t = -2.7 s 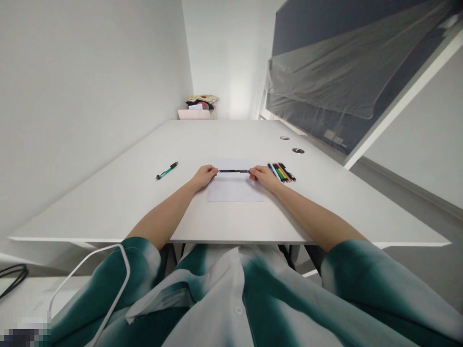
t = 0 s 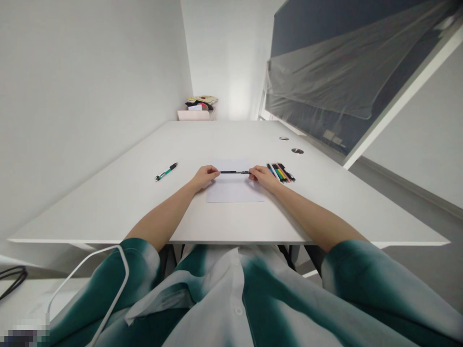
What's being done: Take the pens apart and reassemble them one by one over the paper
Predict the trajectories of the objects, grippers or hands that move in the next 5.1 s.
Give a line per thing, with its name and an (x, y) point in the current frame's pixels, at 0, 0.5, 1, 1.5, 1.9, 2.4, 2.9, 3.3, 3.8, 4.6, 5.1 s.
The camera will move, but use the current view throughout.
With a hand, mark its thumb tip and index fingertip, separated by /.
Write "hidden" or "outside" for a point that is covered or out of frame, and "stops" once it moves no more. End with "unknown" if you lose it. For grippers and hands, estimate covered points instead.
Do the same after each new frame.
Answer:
left hand: (221, 174)/(217, 174) (223, 174)/(220, 175) (224, 169)/(219, 177) (226, 168)/(219, 177) (223, 170)/(225, 173) (227, 175)/(227, 174) (228, 176)/(228, 178) (226, 178)/(228, 176) (227, 175)/(227, 180) (228, 176)/(227, 182) (229, 178)/(230, 176)
right hand: (246, 169)/(249, 176) (246, 172)/(247, 177) (243, 169)/(248, 183) (243, 170)/(248, 184) (244, 169)/(249, 181) (244, 176)/(241, 178) (241, 179)/(237, 177) stops

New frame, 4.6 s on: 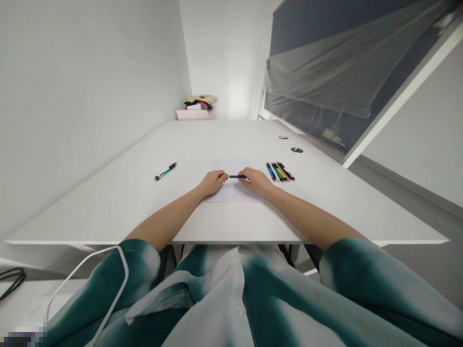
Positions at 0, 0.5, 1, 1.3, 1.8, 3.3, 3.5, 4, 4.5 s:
black pen: (237, 176) (238, 177) (238, 176) (241, 175) (251, 169) (235, 176) stops
thin pen ink refill: hidden hidden hidden (229, 175) (217, 166) (232, 179) (242, 178) hidden hidden
left hand: (227, 175)/(227, 181) (229, 177)/(230, 176) (227, 178)/(229, 177) (225, 176)/(227, 176) (213, 168)/(213, 168) (226, 178)/(227, 179) (223, 177)/(224, 176) (228, 180)/(230, 176) (233, 183)/(233, 182)
right hand: (240, 180)/(237, 177) (241, 180)/(238, 178) (242, 179)/(239, 177) (244, 178)/(240, 176) (255, 173)/(250, 169) (238, 180)/(236, 180) (241, 180)/(239, 180) (237, 180)/(236, 179) (234, 182)/(232, 183)

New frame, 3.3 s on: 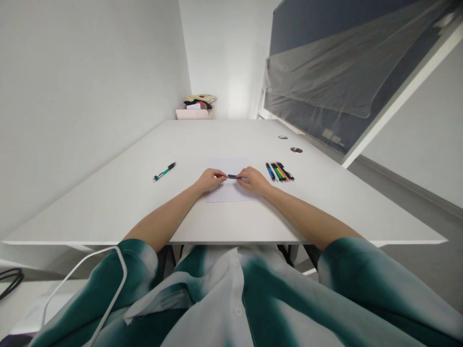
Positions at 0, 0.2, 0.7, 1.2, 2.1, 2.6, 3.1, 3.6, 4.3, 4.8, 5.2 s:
thin pen ink refill: (231, 178) (241, 178) hidden hidden hidden hidden (239, 179) stops
left hand: (225, 178)/(227, 178) (222, 177)/(224, 176) (228, 180)/(230, 176) (233, 183)/(232, 181) (223, 182)/(225, 182) (221, 181)/(225, 176) (212, 177)/(214, 174) (212, 176)/(208, 171) stops
right hand: (238, 180)/(235, 180) (241, 180)/(238, 179) (237, 180)/(235, 179) (233, 182)/(231, 183) (235, 183)/(234, 183) (243, 174)/(241, 175) (245, 177)/(244, 177) (243, 178)/(246, 175) (243, 177)/(246, 174) (243, 178)/(246, 175) (244, 177)/(245, 170)

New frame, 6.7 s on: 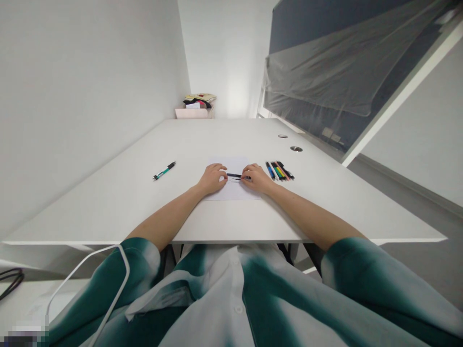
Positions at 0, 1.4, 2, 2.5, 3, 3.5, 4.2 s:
thin pen ink refill: (237, 179) (234, 180) (235, 178) (236, 180) (236, 180) (232, 179) (218, 172)
left hand: (226, 180)/(228, 182) (226, 181)/(225, 178) (224, 178)/(226, 178) (226, 179)/(228, 178) (229, 181)/(234, 180) (232, 181)/(234, 181) (215, 174)/(216, 175)

